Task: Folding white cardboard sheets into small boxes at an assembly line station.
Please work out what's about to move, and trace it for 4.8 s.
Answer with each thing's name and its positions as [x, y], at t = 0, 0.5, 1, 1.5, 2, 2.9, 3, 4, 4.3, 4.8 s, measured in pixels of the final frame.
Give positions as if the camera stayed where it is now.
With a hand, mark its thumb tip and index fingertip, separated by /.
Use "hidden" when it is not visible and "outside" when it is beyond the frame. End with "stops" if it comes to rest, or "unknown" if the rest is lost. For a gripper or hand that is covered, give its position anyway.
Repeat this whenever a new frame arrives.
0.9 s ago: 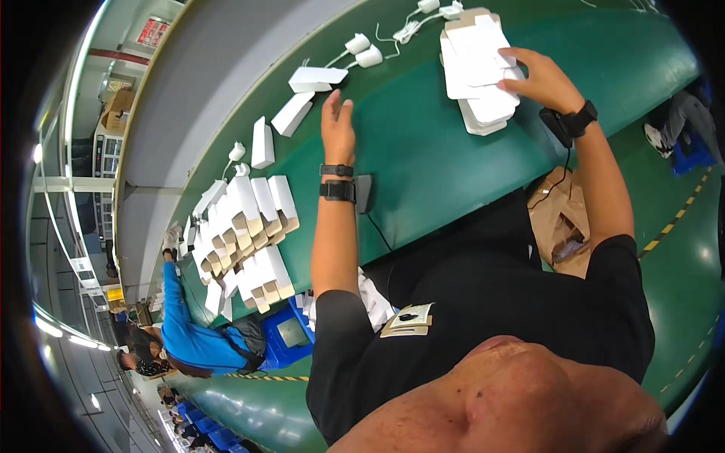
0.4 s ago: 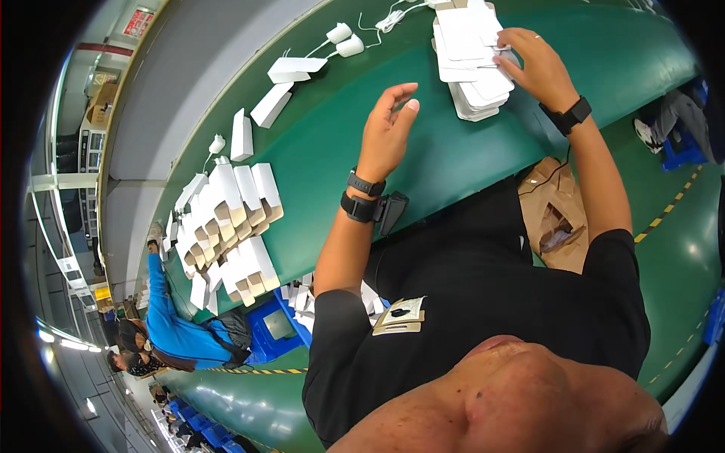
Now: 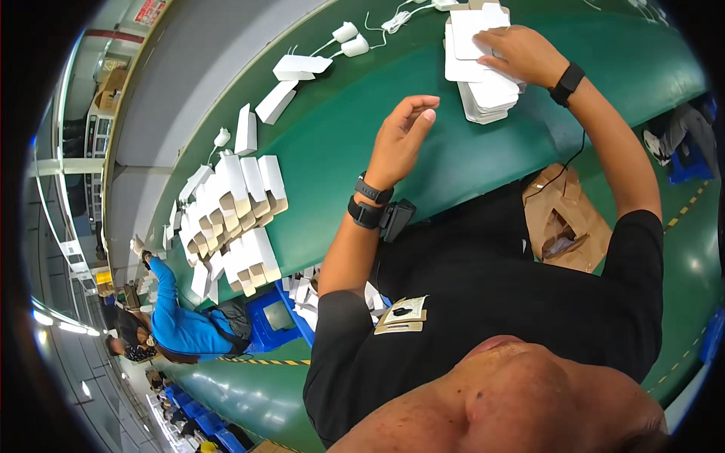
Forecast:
white cardboard box: [478, 33] [475, 45] [390, 184] [390, 195] [401, 209] [399, 170] [386, 157] [306, 41] stops
white cardboard box: hidden hidden [486, 64] [486, 64] [486, 64] [486, 64] [486, 64] [432, 103] [412, 154] [415, 175]
left hand: [432, 113]/[436, 101] [434, 98]/[434, 79] [384, 222]/[422, 144] [398, 201]/[368, 142] [419, 207]/[378, 152] [377, 148]/[377, 132] [357, 132]/[360, 121] [384, 105]/[450, 87] [366, 178]/[433, 125] [417, 195]/[374, 131]
right hand: [487, 56]/[483, 36] [503, 73]/[498, 60] [439, 178]/[442, 153] [431, 177]/[417, 136] [428, 177]/[421, 170] [453, 144]/[446, 127] [463, 122]/[458, 102] [476, 149]/[467, 126] [456, 192]/[449, 168] [440, 162]/[429, 120]

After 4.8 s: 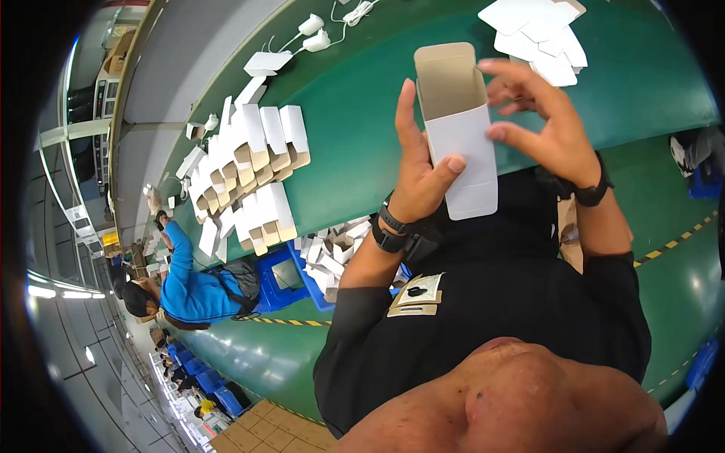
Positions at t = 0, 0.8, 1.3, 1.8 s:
white cardboard box: [458, 138] [484, 182] [469, 179] [331, 44]
left hand: [464, 159]/[418, 86] [486, 179]/[451, 107] [456, 143]/[447, 118] [305, 51]/[305, 50]
right hand: [492, 128]/[483, 81] [499, 137]/[487, 127] [485, 144]/[472, 127] [491, 31]/[495, 3]

